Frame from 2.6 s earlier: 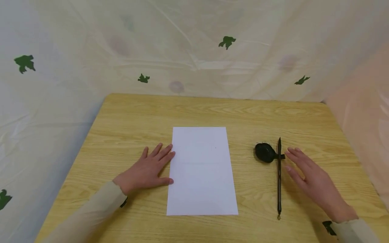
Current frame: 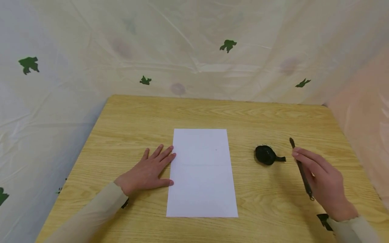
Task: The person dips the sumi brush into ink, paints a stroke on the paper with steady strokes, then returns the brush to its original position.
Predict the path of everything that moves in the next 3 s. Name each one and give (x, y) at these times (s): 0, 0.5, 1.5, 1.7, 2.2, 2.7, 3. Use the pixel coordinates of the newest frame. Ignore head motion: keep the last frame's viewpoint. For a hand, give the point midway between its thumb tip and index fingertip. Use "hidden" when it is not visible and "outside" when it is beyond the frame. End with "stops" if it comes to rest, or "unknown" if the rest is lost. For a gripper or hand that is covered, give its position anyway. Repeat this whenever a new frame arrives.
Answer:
dark sumi brush with hanging loop: (301, 169) (316, 149) (301, 144) (303, 144) (301, 144) (303, 144) hidden
right hand: (298, 158) (304, 146) (296, 146) stops

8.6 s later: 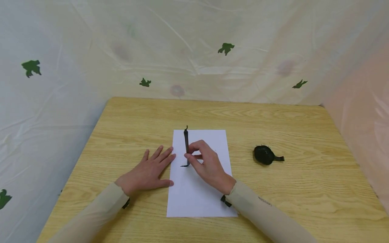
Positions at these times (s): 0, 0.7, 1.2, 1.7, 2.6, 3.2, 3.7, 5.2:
dark sumi brush with hanging loop: (187, 147) (189, 147) (191, 147) (193, 147) (197, 147) (200, 147) (201, 147) (206, 148)
right hand: (187, 153) (190, 153) (191, 153) (193, 153) (196, 153) (199, 153) (200, 153) (204, 153)

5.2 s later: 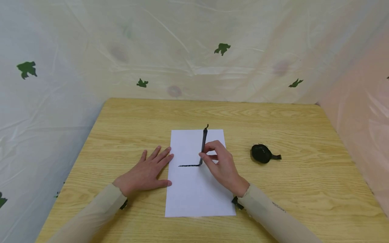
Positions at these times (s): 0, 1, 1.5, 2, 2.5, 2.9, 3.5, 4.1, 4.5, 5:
dark sumi brush with hanging loop: (203, 147) (205, 147) (207, 147) (209, 147) (210, 147) (212, 147) (216, 147) (219, 147) (221, 147) (223, 147)
right hand: (202, 153) (204, 153) (206, 153) (208, 153) (209, 153) (211, 153) (215, 153) (217, 153) (219, 153) (222, 153)

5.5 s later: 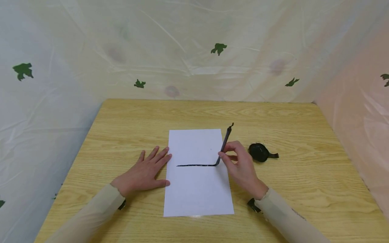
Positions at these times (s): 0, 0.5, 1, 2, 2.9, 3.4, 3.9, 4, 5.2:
dark sumi brush with hanging loop: (223, 146) (226, 147) (230, 146) (268, 141) (294, 152) (282, 165) (270, 175) (267, 177) hidden
right hand: (221, 153) (224, 153) (227, 152) (261, 146) (283, 150) (281, 161) unknown

